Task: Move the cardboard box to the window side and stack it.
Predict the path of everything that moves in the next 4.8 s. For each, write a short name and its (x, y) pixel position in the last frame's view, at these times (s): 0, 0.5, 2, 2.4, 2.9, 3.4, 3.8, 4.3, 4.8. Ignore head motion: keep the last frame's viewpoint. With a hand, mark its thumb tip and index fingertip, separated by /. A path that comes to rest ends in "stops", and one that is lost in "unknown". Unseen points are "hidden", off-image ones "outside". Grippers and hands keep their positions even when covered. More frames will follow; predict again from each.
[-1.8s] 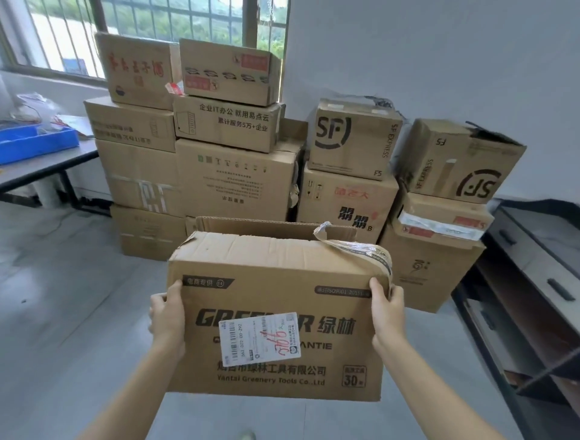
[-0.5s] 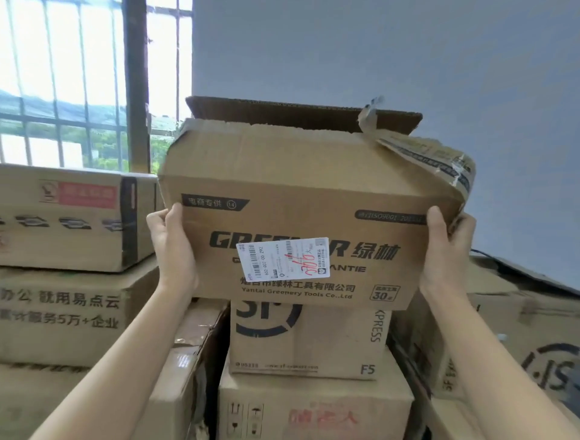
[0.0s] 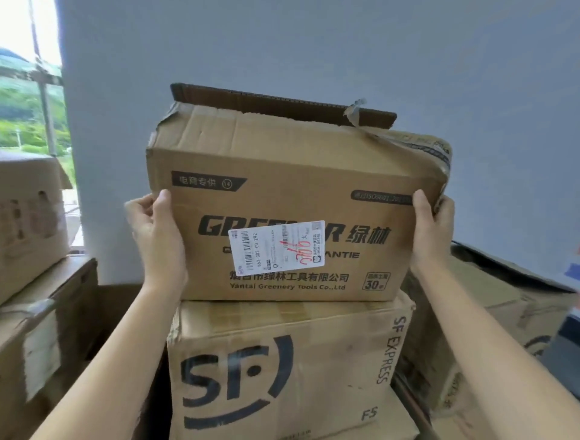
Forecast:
Greener tools cardboard box with white label: (295, 207) (274, 200) hidden hidden hidden hidden hidden hidden hidden
left hand: (158, 189)/(164, 199) (233, 236)/(204, 217) unknown
right hand: (417, 190)/(422, 190) (405, 250)/(449, 224) unknown

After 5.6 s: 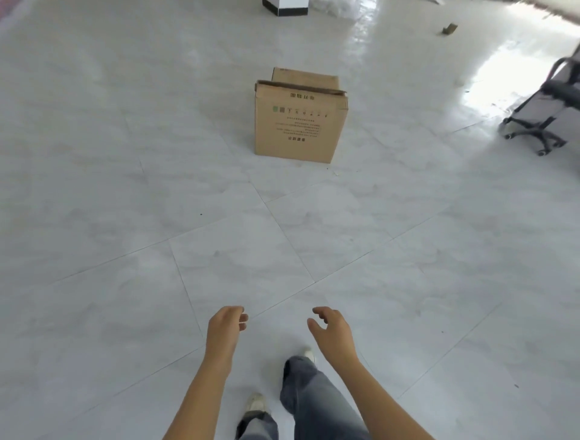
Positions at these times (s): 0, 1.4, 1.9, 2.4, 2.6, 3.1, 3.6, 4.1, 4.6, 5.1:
narrow cardboard box with open flaps: (299, 122) (299, 122) (299, 122) (299, 122) (299, 122) (301, 123) (293, 109) (256, 91) (240, 116) (218, 186)
left hand: (241, 310)/(247, 313) (283, 90)/(286, 89) (292, 63)/(295, 64) (286, 74)/(288, 76) (282, 81)/(280, 85) (281, 99)/(281, 96) (276, 79)/(275, 83) (256, 65)/(255, 67) (268, 86)/(264, 89) (282, 151)/(277, 156)
right hand: (311, 316)/(312, 306) (319, 98)/(321, 101) (329, 64)/(330, 67) (322, 72)/(323, 73) (316, 83)/(318, 82) (319, 85)/(318, 83) (306, 60)/(305, 63) (262, 29)/(263, 31) (225, 30)/(236, 25) (182, 96)/(179, 103)

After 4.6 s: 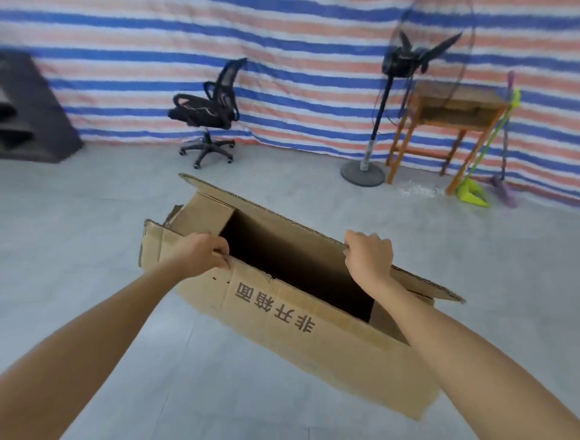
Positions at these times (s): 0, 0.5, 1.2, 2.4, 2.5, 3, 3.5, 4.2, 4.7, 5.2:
narrow cardboard box with open flaps: (295, 295) (209, 229) (111, 208) (19, 135) (16, 132) outside outside outside outside outside
left hand: (227, 261)/(227, 255) (120, 206)/(122, 203) (39, 198)/(35, 197) outside outside outside outside outside outside outside
right hand: (354, 241)/(353, 251) (214, 158)/(213, 159) (93, 132)/(93, 135) outside outside outside outside outside outside outside

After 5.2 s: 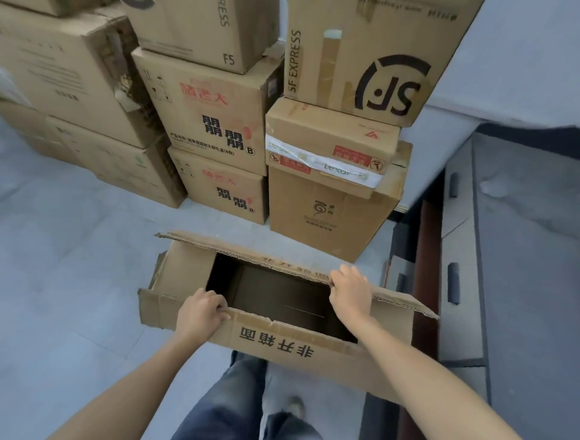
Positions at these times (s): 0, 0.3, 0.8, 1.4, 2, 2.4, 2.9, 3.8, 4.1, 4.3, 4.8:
narrow cardboard box with open flaps: (281, 313) (289, 269) (295, 232) (299, 221) (299, 221) (299, 221) (299, 221) hidden hidden hidden hidden
left hand: (226, 305)/(226, 300) (246, 258)/(247, 257) (255, 241)/(258, 229) (274, 228)/(271, 216) (301, 221)/(301, 225) (342, 179)/(345, 184) (327, 219)/(323, 224) outside outside unknown
right hand: (334, 299)/(332, 293) (331, 273)/(327, 255) (333, 234)/(330, 220) (322, 243)/(330, 238) (343, 239)/(348, 241) (367, 245)/(382, 258) (322, 289)/(333, 308) outside outside unknown

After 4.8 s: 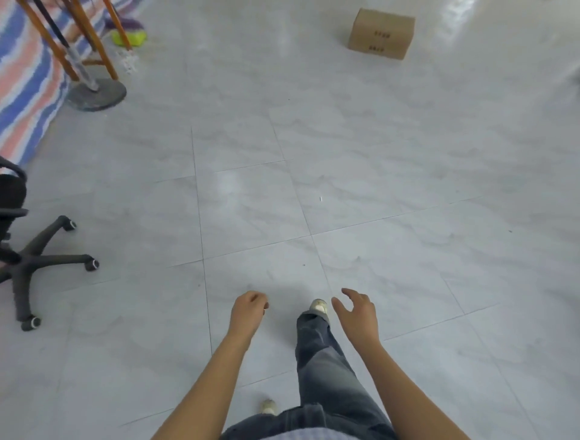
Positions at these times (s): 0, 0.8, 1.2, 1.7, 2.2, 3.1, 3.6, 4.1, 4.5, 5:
left hand: (264, 296)/(270, 303) (314, 134)/(318, 135) (349, 67)/(351, 69) (389, 26)/(392, 29) (373, 19)/(374, 21) outside outside outside outside (358, 24)/(351, 25)
right hand: (334, 298)/(340, 290) (373, 132)/(376, 134) (392, 77)/(395, 80) (424, 32)/(425, 35) (424, 17)/(425, 21) outside outside outside outside (404, 33)/(410, 37)

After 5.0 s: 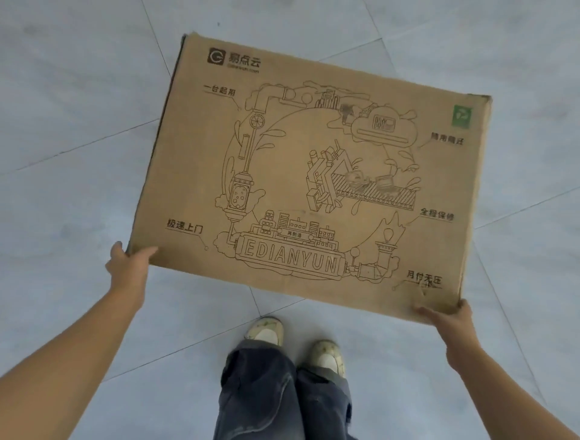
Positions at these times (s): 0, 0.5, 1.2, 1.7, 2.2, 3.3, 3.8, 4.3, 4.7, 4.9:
taped Edianyun cardboard box with line drawing: (313, 180) (287, 179) hidden hidden hidden hidden hidden hidden hidden hidden
left hand: (154, 247)/(128, 242) (48, 191)/(45, 184) unknown
right hand: (408, 311)/(438, 300) (522, 271)/(525, 274) unknown

